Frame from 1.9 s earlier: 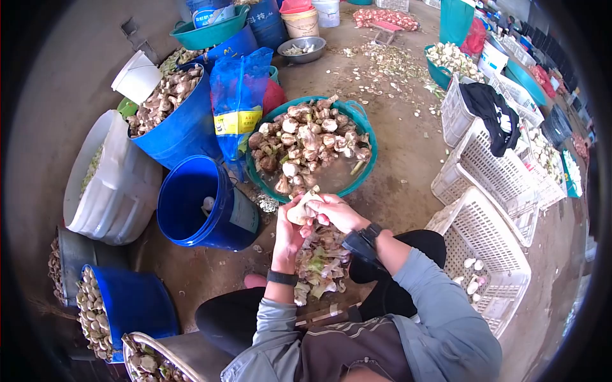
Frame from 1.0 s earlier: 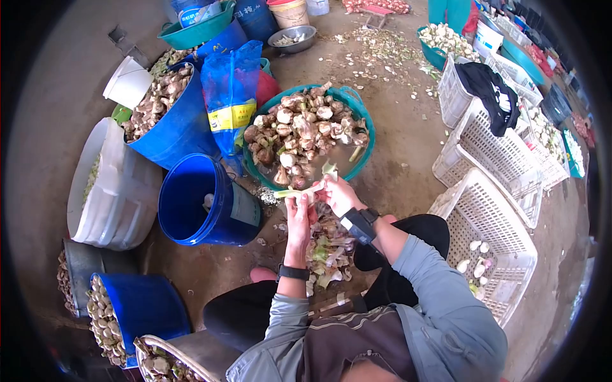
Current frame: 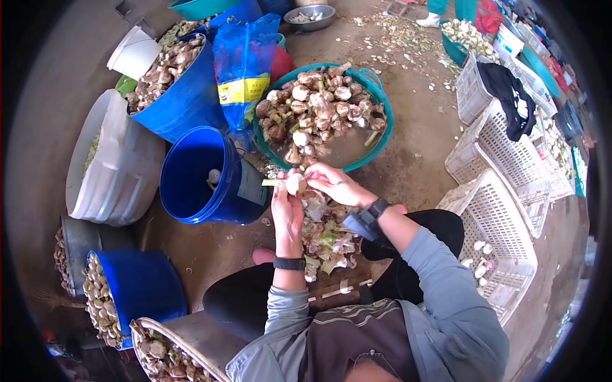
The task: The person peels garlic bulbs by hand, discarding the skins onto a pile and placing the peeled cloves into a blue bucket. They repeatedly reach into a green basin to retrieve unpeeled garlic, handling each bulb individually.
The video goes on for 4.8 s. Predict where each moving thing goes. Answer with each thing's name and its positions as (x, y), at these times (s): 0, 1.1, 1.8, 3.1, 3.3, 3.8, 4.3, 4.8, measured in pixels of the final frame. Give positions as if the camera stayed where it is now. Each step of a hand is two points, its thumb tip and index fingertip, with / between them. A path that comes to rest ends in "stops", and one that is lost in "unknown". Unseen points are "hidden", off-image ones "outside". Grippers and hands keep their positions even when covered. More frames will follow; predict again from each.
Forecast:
green basin of garlic: (322, 118) (322, 118) (322, 118) (322, 118) (321, 122) (321, 122) (321, 137) (323, 139)
left hand: (280, 181)/(283, 171) (347, 156)/(344, 143) (295, 155)/(289, 143) (317, 167)/(311, 157) (320, 183)/(320, 169) (321, 177)/(320, 178) (318, 200)/(320, 197) (329, 186)/(328, 164)
right hand: (314, 183)/(311, 176) (366, 140)/(366, 139) (327, 172)/(329, 171) (319, 148)/(309, 137) (333, 174)/(331, 164) (340, 173)/(340, 174) (343, 194)/(343, 192) (357, 172)/(357, 169)

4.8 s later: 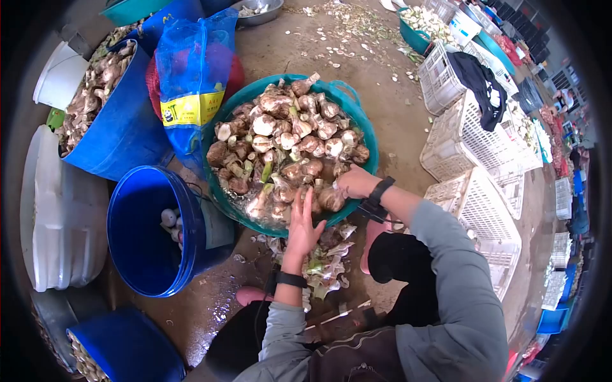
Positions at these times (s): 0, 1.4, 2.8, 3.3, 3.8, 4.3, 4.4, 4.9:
garlic bulb with stalk: (331, 199) (324, 288) (330, 273) (297, 274) (164, 271) hidden hidden hidden
garlic bulb with curved stalk: hidden hidden hidden hidden hidden (316, 242) (321, 249) (356, 274)
left hand: (319, 221)/(314, 196) (335, 292)/(294, 266) (345, 272)/(326, 255) (271, 262)/(280, 257) (159, 254)/(125, 247) (331, 255)/(312, 221) (340, 263)/(317, 233) (365, 283)/(359, 264)
right hand: (343, 194)/(342, 190) (353, 268)/(341, 273) (356, 260)/(339, 252) (404, 217)/(397, 230) (327, 191)/(324, 182) (335, 227)/(328, 216) (339, 240)/(328, 230) (362, 260)/(356, 260)

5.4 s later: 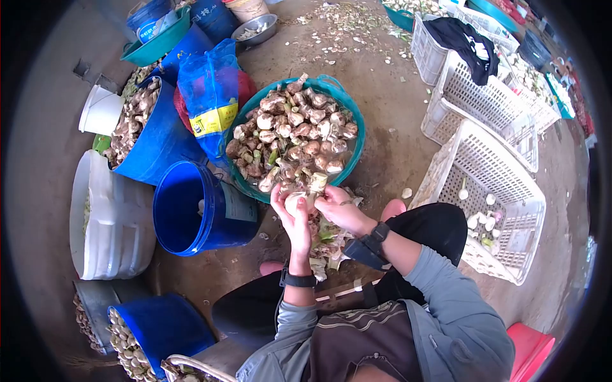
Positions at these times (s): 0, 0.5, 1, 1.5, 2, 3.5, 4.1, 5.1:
garlic bulb with curved stalk: (298, 203) (300, 200) (302, 210) (299, 212) (280, 207) hidden hidden hidden
small garlic bulb with stalk: hidden hidden hidden hidden hidden (312, 204) (303, 195) (303, 202)
left hand: (298, 200)/(277, 185) (303, 201)/(275, 185) (295, 202)/(286, 185) (291, 206)/(297, 190) (260, 201)/(270, 190) (321, 210)/(304, 183) (290, 191)/(299, 181) (287, 196)/(295, 186)
right hand: (315, 200)/(316, 203) (315, 191)/(309, 192) (313, 198)/(304, 196) (327, 175)/(316, 180) (305, 207)/(299, 193) (316, 192)/(320, 193) (316, 188)/(311, 189) (330, 167)/(323, 175)

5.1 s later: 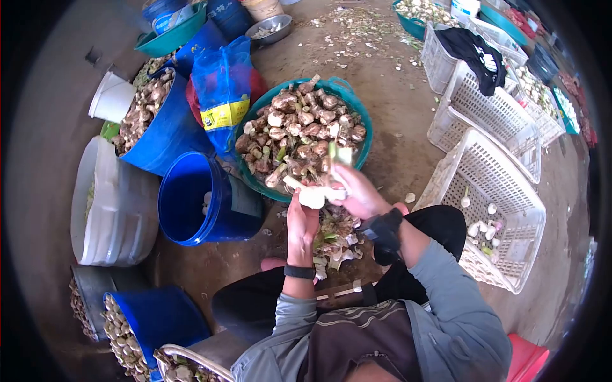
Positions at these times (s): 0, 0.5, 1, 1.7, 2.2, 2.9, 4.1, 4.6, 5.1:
small garlic bulb with stalk: (311, 196) (434, 160) hidden hidden hidden hidden hidden hidden hidden
large garlic bulb with stalk: hidden hidden (321, 163) (319, 193) (319, 191) (311, 193) (314, 192) (311, 204) (287, 198)
left hand: (295, 190)/(303, 181) (394, 158)/(392, 140) (303, 185)/(294, 169) (327, 200)/(307, 179) (337, 203)/(309, 178) (290, 184)/(318, 182) (305, 187)/(305, 183) (295, 193)/(306, 186) (272, 196)/(281, 184)
right hand: (340, 163)/(333, 171) (328, 212)/(329, 211) (333, 168)/(331, 160) (323, 174)/(325, 187) (329, 179)/(331, 186) (323, 182)/(318, 180) (322, 188)/(316, 181) (338, 165)/(333, 170) (324, 204)/(327, 194)

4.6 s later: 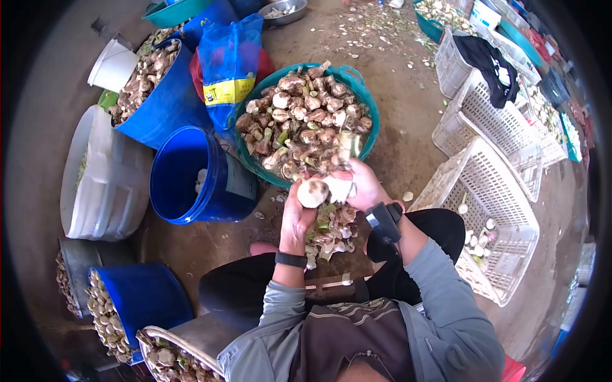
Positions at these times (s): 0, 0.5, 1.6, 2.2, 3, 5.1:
large garlic bulb with stalk: (312, 193) (287, 183) hidden hidden hidden hidden
garlic bulb with short stalk: hidden hidden hidden (300, 146) (324, 185) (289, 188)
left hand: (296, 179)/(308, 173) (270, 179)/(282, 168) (409, 173)/(409, 151) (311, 156)/(292, 134) (308, 176)/(315, 164) (279, 175)/(289, 164)
right hand: (346, 155)/(340, 160) (326, 194)/(330, 184) (344, 149)/(342, 149) (304, 139)/(303, 137) (330, 173)/(322, 174) (340, 195)/(339, 192)

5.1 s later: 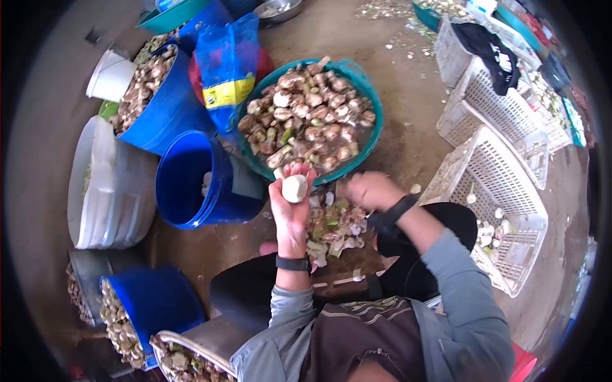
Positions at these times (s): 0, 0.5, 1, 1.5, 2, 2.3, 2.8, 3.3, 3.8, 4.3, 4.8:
garlic bulb with thick green stalk: hidden hidden (302, 148) (308, 171) (314, 185) (320, 183) (323, 177) (288, 155) (294, 177) (213, 163) hidden
left hand: (284, 176)/(293, 163) (347, 168)/(347, 153) (291, 137)/(297, 127) (304, 169)/(306, 152) (324, 198)/(316, 161) (330, 193)/(322, 175) (321, 193)/(326, 173) (267, 156)/(276, 147) (279, 167)/(290, 159) (202, 156)/(204, 150) (320, 161)/(306, 148)
right hand: (346, 191)/(345, 188) (349, 141)/(353, 133) (322, 147)/(317, 137) (328, 168)/(329, 164) (329, 183)/(327, 175) (335, 178)/(336, 176) (335, 168)/(324, 172) (334, 221)/(334, 214) (332, 163)/(327, 156) (337, 138)/(333, 138) (327, 138)/(328, 142)

